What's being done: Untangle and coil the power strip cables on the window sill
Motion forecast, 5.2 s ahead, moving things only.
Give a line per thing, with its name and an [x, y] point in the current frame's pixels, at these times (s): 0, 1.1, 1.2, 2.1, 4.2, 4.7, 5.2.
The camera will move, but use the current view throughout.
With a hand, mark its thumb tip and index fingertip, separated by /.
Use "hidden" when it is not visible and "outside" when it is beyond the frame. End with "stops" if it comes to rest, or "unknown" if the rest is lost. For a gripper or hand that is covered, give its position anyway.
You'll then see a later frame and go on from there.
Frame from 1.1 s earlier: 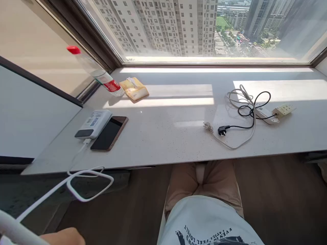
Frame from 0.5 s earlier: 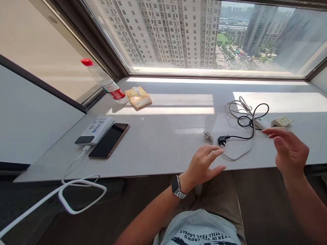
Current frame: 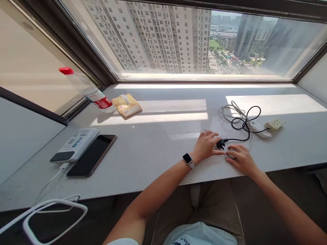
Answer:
cream power strip with black cable: [274, 125] [271, 123] [271, 124] [301, 133] outside outside [315, 110]
white power strip with grey cable: [260, 129] [257, 127] [255, 127] [259, 128] [264, 133] [268, 132] [274, 131]
left hand: [224, 153]/[221, 139] [225, 151]/[220, 143] [224, 144]/[218, 144] [134, 89]/[125, 95] [175, 116]/[162, 121] [270, 100]/[267, 74] [225, 66]/[215, 75]
right hand: [227, 157]/[225, 153] [230, 142]/[232, 135] [239, 137]/[241, 130] [287, 126]/[289, 130] unknown

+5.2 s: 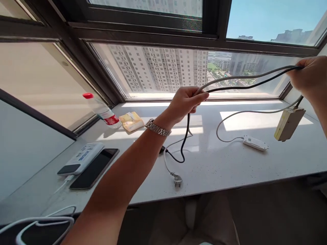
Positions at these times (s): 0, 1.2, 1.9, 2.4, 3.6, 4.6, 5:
cream power strip with black cable: [289, 124] [243, 140] [224, 145] [223, 145] [221, 144] [214, 143] [215, 149]
white power strip with grey cable: [255, 143] [257, 144] [253, 144] [248, 143] hidden [247, 141] [246, 141]
left hand: [208, 97]/[202, 102] outside/[229, 10] [206, 87]/[195, 90] [187, 87]/[180, 91] [194, 123]/[189, 125] [194, 123]/[192, 116] [205, 122]/[198, 122]

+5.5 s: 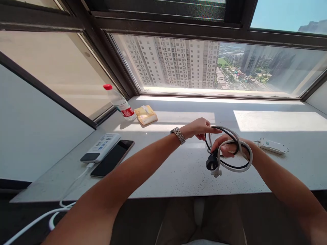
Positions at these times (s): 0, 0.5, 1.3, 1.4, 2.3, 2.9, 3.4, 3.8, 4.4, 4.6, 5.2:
cream power strip with black cable: hidden hidden [243, 147] [243, 148] [242, 146] [242, 146] [240, 146] [244, 151] [238, 150] [233, 149] [224, 155]
white power strip with grey cable: [273, 146] [275, 146] [283, 149] [281, 148] [281, 148] [279, 148] [276, 147] [285, 150] [279, 148] [272, 145] [238, 144]
left hand: [223, 135]/[208, 132] [219, 145]/[221, 138] [194, 140]/[191, 142] [190, 140]/[188, 142] [190, 152]/[184, 150] [190, 165]/[186, 156] [214, 162]/[207, 163] [215, 140]/[200, 144] [202, 124]/[187, 130] [199, 121]/[185, 128] [201, 131]/[189, 138]
right hand: [222, 148]/[212, 152] [216, 141]/[217, 142] [244, 121]/[248, 124] [251, 120]/[256, 124] [255, 141]/[254, 138] [261, 139]/[255, 142] [258, 141]/[248, 143] [261, 144]/[259, 140] [251, 153]/[255, 136] [258, 147]/[261, 137] [228, 162]/[223, 143]

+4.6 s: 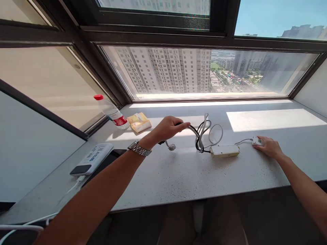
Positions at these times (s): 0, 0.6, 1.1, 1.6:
cream power strip with black cable: [225, 150] [219, 157] [225, 135] [190, 120]
white power strip with grey cable: [263, 144] [232, 145] [244, 141] [202, 123]
left hand: [191, 125]/[177, 133] [194, 135]/[183, 143] [184, 113]/[181, 116] [191, 129]/[186, 120]
right hand: [252, 146]/[255, 137] [224, 163]/[218, 145] [221, 136]/[229, 133] [192, 116]/[198, 117]

